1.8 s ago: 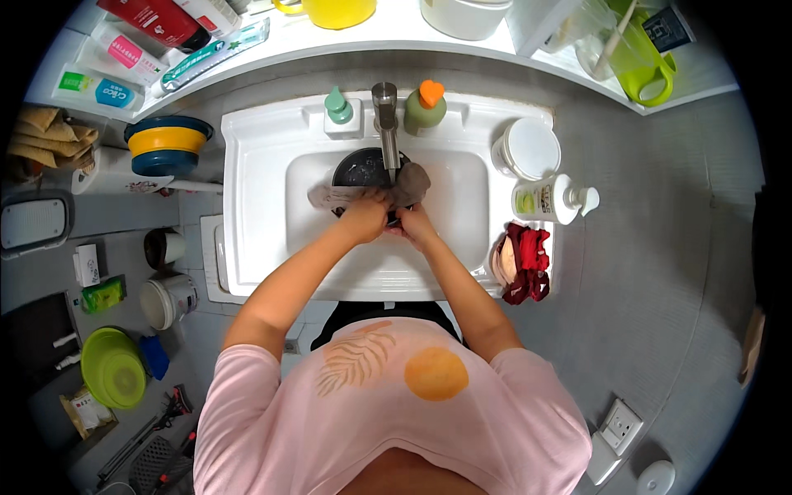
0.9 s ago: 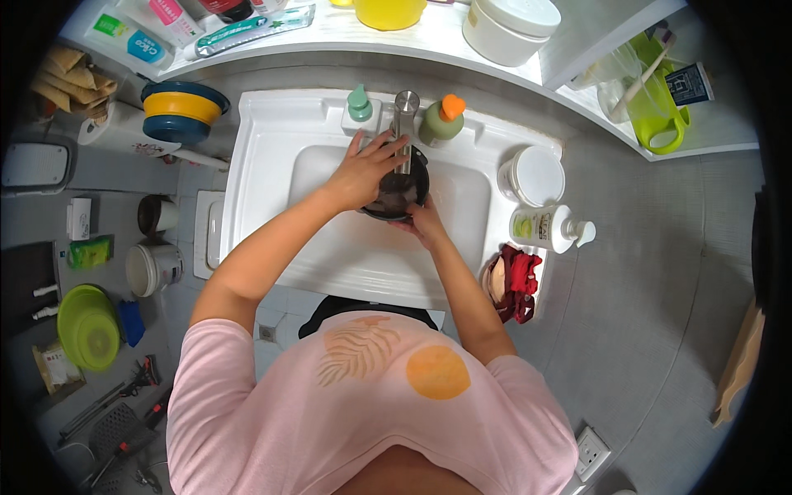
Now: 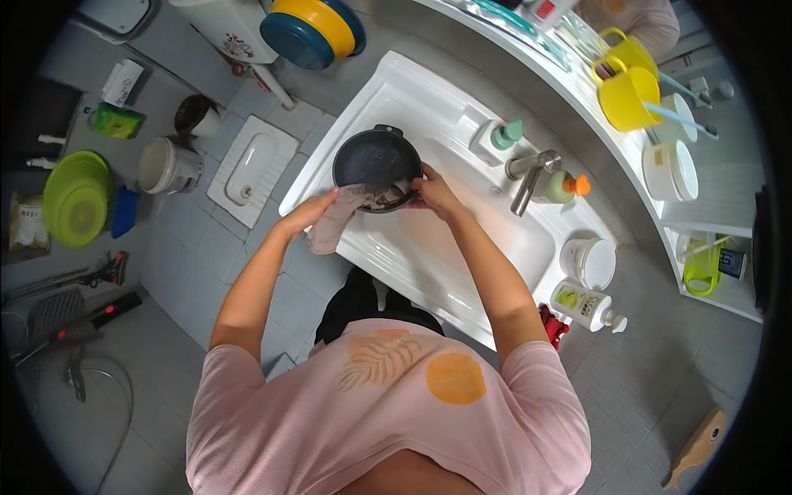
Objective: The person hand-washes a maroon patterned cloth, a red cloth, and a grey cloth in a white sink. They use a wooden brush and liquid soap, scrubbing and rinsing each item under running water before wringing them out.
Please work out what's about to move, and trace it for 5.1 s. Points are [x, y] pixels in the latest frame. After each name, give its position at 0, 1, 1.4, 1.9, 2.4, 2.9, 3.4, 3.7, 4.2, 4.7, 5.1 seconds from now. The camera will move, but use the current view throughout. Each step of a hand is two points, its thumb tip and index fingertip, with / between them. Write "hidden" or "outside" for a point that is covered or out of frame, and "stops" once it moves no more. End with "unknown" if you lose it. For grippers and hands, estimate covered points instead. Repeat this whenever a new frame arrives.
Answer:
small dark grey basin: [377, 170] [370, 148] stops
thin grey cloth: [345, 209] [356, 185] [375, 149] [377, 160] [373, 155] [363, 143] [350, 171] stops
left hand: [336, 187]/[342, 198] [337, 194]/[338, 189] [363, 166]/[365, 148] [370, 171]/[369, 164] [380, 175]/[382, 162] [378, 141]/[387, 137] [351, 139]/[374, 135] [355, 139]/[376, 137] unknown
right hand: [412, 185]/[411, 163] [386, 144]/[389, 143] [391, 129]/[393, 124] [378, 158]/[380, 147] [384, 140]/[388, 137] [350, 164]/[348, 154] [466, 195]/[458, 192] [589, 200]/[571, 205] [581, 183]/[561, 183] [583, 183]/[564, 183] [577, 178]/[562, 182]

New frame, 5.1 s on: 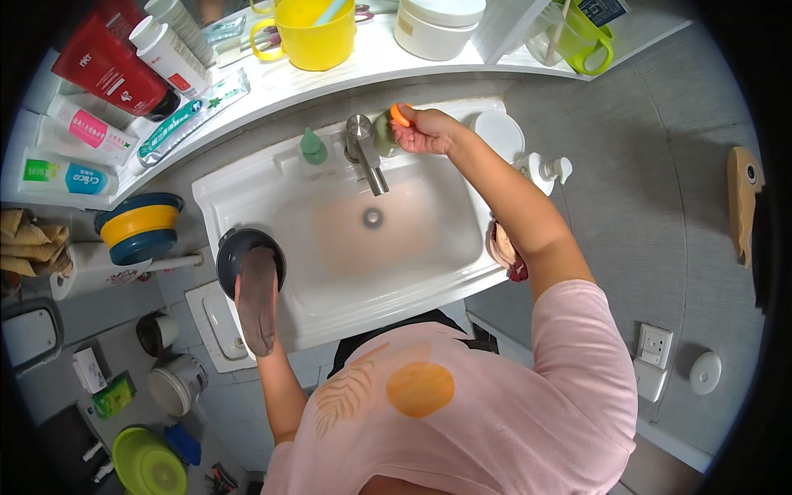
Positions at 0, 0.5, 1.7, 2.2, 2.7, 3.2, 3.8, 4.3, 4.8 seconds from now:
thin grey cloth: [261, 294] [263, 292] [275, 317] [269, 283] [264, 288] [261, 292] [219, 288] [275, 237] [345, 264]
right hand: [399, 103]/[392, 120] [406, 102]/[399, 123] [261, 291]/[249, 264] [279, 351]/[253, 333] [287, 356]/[267, 352] [285, 330]/[274, 323] [202, 257]/[206, 260] [243, 180]/[228, 181] [378, 180]/[374, 182]

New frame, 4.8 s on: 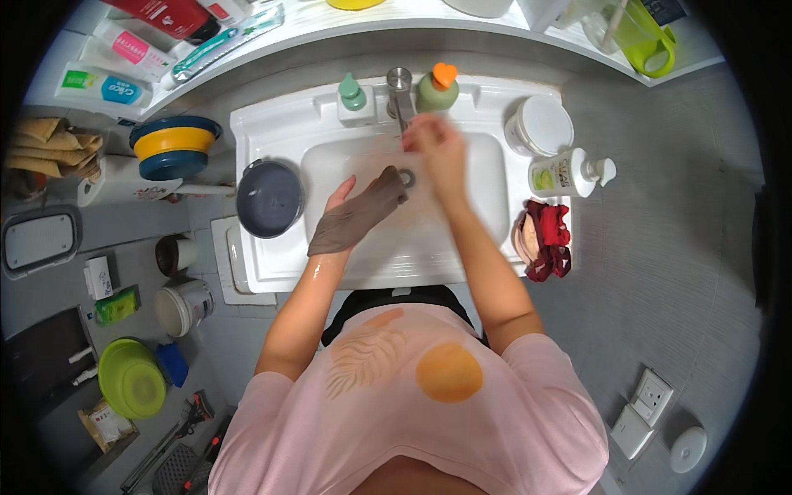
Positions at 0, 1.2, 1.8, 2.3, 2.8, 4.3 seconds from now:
thin grey cloth: [359, 213] [332, 219] [322, 232] [336, 224] [362, 222] [402, 244]
left hand: [357, 180]/[380, 172] [307, 179]/[351, 168] [297, 187]/[345, 172] [310, 176]/[369, 176] [318, 189]/[369, 202] [395, 269]/[395, 252]
right hand: [406, 131]/[402, 134] [362, 182]/[346, 184] [338, 195]/[341, 171] [362, 177]/[360, 168] [418, 187]/[410, 183] [414, 235]/[417, 233]

